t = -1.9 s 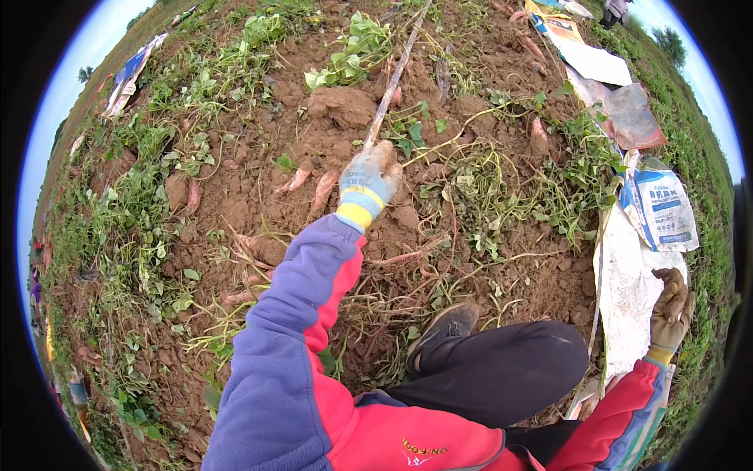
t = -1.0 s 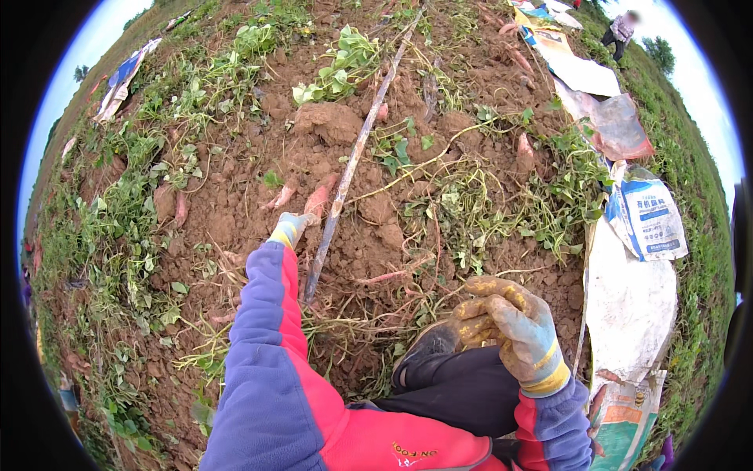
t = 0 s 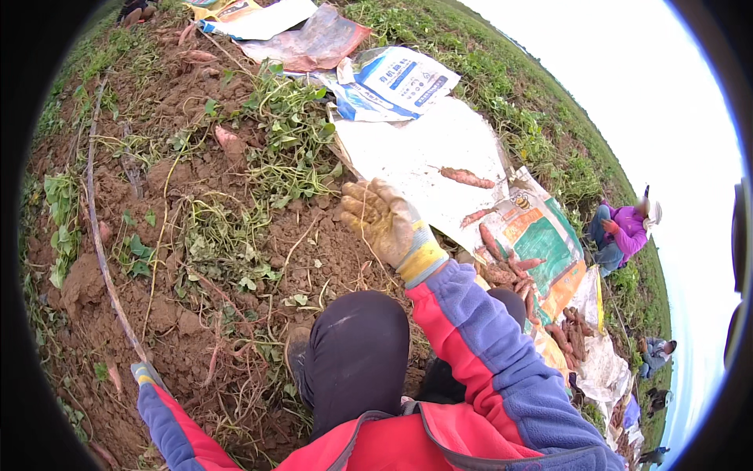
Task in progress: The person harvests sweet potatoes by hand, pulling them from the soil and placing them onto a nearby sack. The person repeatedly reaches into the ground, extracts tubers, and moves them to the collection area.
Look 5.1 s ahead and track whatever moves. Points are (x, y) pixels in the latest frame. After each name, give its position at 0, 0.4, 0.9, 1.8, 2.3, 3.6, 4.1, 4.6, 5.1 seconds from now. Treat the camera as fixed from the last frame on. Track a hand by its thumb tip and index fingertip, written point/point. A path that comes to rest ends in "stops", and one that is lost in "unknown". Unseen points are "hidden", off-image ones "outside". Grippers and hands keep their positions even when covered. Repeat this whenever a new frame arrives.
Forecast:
long slender sweet potato: (467, 178) (458, 217) stops
thin pink sweet potato: (114, 377) (114, 377) (114, 377) (114, 377) (114, 377) (167, 247) (416, 162) stops
small muddy sweet potato: hidden hidden (151, 334) (123, 334) (133, 333) (130, 271) (405, 167) stops
left hand: (148, 353)/(145, 362) (152, 347)/(149, 356) (145, 363)/(134, 358) (134, 361)/(129, 364) (147, 345)/(134, 347) (176, 336)/(177, 332) (316, 286)/(289, 267) (228, 427)/(187, 417) (279, 469)/(265, 461)
right hand: (375, 177)/(359, 177) (250, 312)/(245, 304) (276, 305)/(275, 291) (292, 310)/(280, 303) (306, 292)/(293, 290) (395, 264)/(373, 258) (410, 243)/(396, 239) (382, 254)/(372, 250) (375, 261)/(368, 257)

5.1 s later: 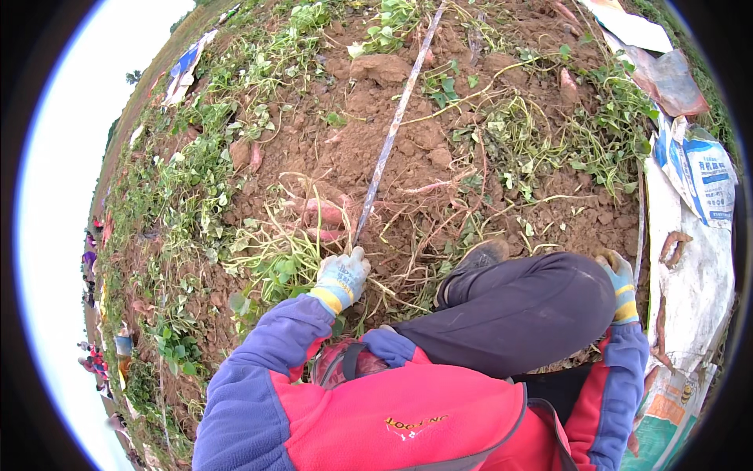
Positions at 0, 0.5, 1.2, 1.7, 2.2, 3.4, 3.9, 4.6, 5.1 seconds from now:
plump pink sweet potato: (324, 212) (324, 212) (345, 183) (433, 146) (433, 185) (665, 236) stops
long large muddy sweet potato: hidden hidden hidden hidden (298, 177) hidden (302, 179) (336, 158) (447, 147)
vine and root clump with thin tuber: (324, 239) (323, 240) (336, 234) (339, 217) (341, 202) hidden (307, 172) (307, 172) (297, 172)
left hand: (360, 284)/(363, 270) (386, 279)/(387, 261) (341, 168)/(329, 159) (396, 150)/(400, 125) (382, 204)/(384, 197) (336, 186)/(317, 187) (320, 173)/(316, 180) (350, 165)/(343, 166) (444, 204)/(436, 149)
right hand: (599, 259)/(597, 253) (595, 268)/(591, 264) (567, 190)/(572, 164) (380, 168)/(383, 149) (392, 170)/(400, 161) (420, 140)/(417, 146) (448, 154)/(443, 158) (435, 151)/(434, 153) (470, 142)/(479, 135)

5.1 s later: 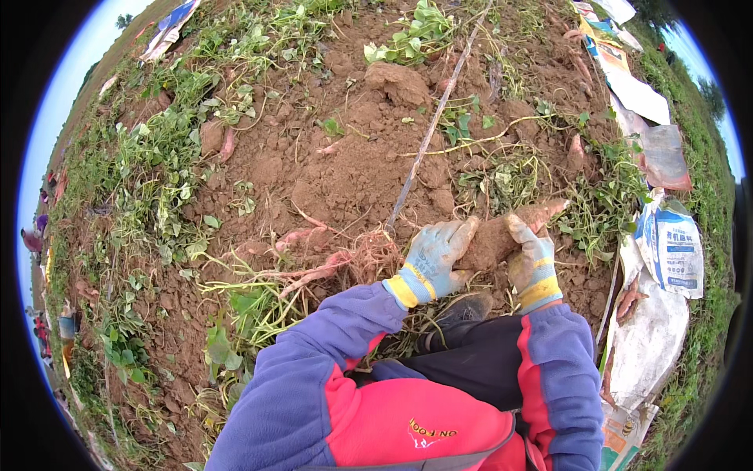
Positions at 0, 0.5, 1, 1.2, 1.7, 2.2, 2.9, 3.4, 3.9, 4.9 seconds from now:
long large muddy sweet potato: (504, 234) (504, 241) (639, 259) (683, 283) (630, 320) (630, 320) (630, 320) (630, 320) (630, 320) hidden
thick red sweet potato: hidden hidden hidden hidden hidden hidden (293, 261) (324, 261) (535, 232) (624, 307)
vine and root clump with thin tuber: (359, 257) (380, 249) (345, 259) (345, 259) (345, 259) (345, 259) (320, 265) (361, 264) (355, 262) (355, 262)
left hand: (465, 271)/(475, 217) (418, 269)/(422, 236) (417, 276)/(418, 249) (332, 201)/(325, 188) (322, 238)/(314, 224) (328, 253)/(312, 241) (305, 280)/(292, 267) (305, 228)/(296, 201) (516, 164)/(508, 131) (348, 132)/(335, 114)
right hand: (509, 218)/(514, 209) (519, 225)/(526, 211) (666, 263)/(666, 253) (680, 302)/(675, 294) (561, 241)/(541, 222) (533, 253)/(517, 241) (513, 280)/(499, 262) (490, 289)/(498, 244) (518, 254)/(554, 202) (446, 255)/(468, 186)

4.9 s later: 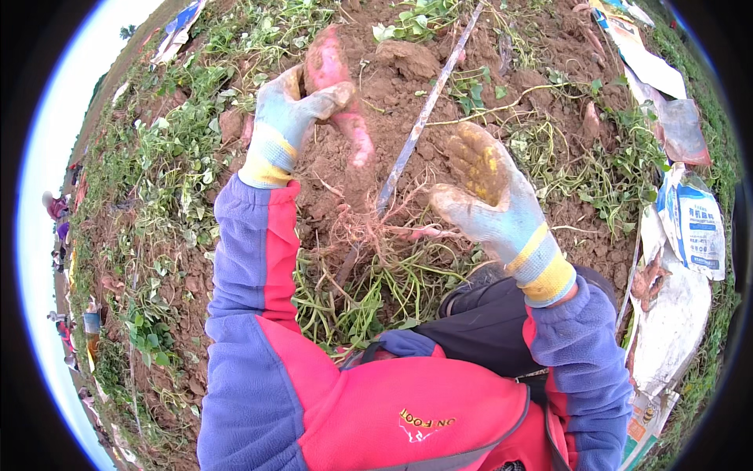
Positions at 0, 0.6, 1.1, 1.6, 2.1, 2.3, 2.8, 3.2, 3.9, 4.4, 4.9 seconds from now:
curved pink sweet potato: (337, 92) (696, 179) hidden hidden hidden hidden hidden hidden hidden hidden hidden
large oblong sweet potato: hidden hidden hidden (333, 206) (334, 175) (333, 129) (640, 198) (640, 285) stops
tapered muddy sweet potato: hidden hidden hidden hidden hidden hidden hidden hidden (371, 135) (385, 139) (402, 116)
left hand: (350, 94)/(338, 82) (329, 176)/(320, 173) (338, 218)/(323, 208) (341, 212)/(326, 207) (313, 178)/(317, 189) (312, 166)/(315, 176) (497, 176)/(491, 151) (354, 127)/(335, 128) (376, 134)/(366, 134) (392, 147)/(381, 141) (402, 114)/(400, 100)
right hand: (446, 193)/(468, 134) (715, 208)/(707, 182) (593, 153)/(569, 141) (554, 164)/(534, 161) (550, 175)/(530, 174) (523, 174)/(504, 170) (658, 176)/(637, 162) (669, 313)/(655, 304) (637, 311)/(626, 306) (644, 313)/(635, 304) (621, 274)/(607, 267)

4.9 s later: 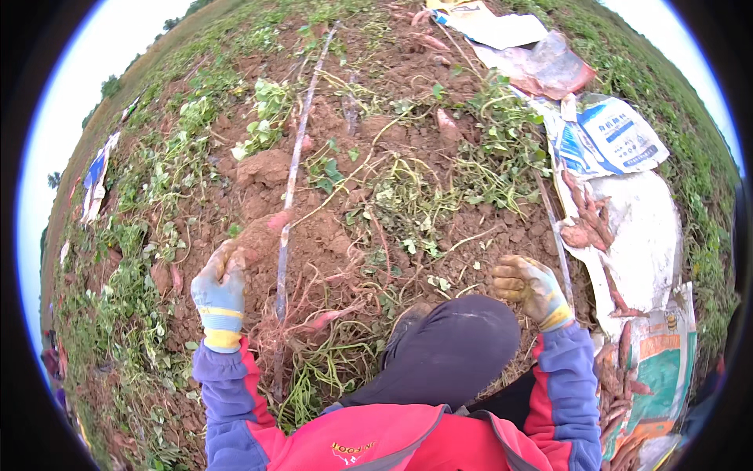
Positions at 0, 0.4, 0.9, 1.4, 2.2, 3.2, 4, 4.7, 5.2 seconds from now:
tapered muddy sweet potato: (259, 238) (486, 185) (601, 245) stops
vine and root clump with thin tuber: (288, 330) (288, 330) (288, 330) (282, 331) (308, 337) (305, 341) (353, 325) (372, 305) (365, 329)
left hand: (231, 256)/(229, 243) (517, 171)/(517, 174) (422, 224)/(420, 203) (304, 345)/(278, 335) (324, 352)/(322, 353) (268, 309)/(268, 311) (347, 327)/(338, 325) (376, 295)/(364, 284) (270, 368)/(265, 359)
right hand: (519, 258)/(504, 260) (499, 277)/(490, 279) (542, 278)/(530, 269) (521, 281)/(514, 273) (503, 297)/(503, 291) (500, 302)/(502, 296) (510, 312)/(511, 305) (507, 315)/(507, 309) (501, 316)/(500, 311)

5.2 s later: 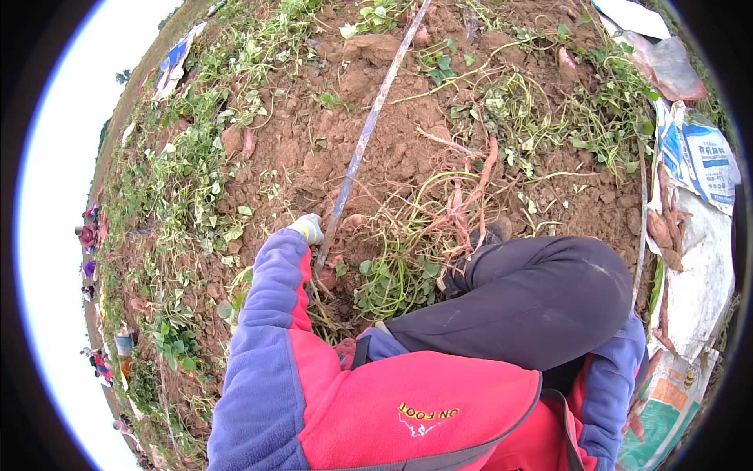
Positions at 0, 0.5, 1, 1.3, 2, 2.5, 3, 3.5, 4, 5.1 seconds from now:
cluster of sweet potatoes on vine: (339, 230) (319, 236) (306, 238) (281, 209) (255, 110) (363, 208) (379, 202) (385, 192) (376, 181) (379, 190)
elongated pink sweet potatoes: hidden hidden hidden hidden hidden hidden hidden (412, 200) (424, 181) (434, 151)
left hand: (326, 237)/(323, 227) (311, 240)/(298, 231) (273, 233)/(262, 224) (247, 193)/(238, 186) (176, 92)/(167, 65) (298, 213)/(295, 189) (354, 231)/(356, 220) (393, 232)/(391, 202) (380, 225)/(392, 214) (405, 236)/(405, 227)
right hand: (584, 261)/(584, 256) (579, 258)/(576, 251) (641, 210)/(633, 198) (597, 166)/(580, 140) (506, 194)/(495, 167) (482, 207)/(469, 191) (416, 220)/(410, 223) (403, 184)/(400, 187) (406, 181)/(417, 173) (415, 187)/(435, 165)

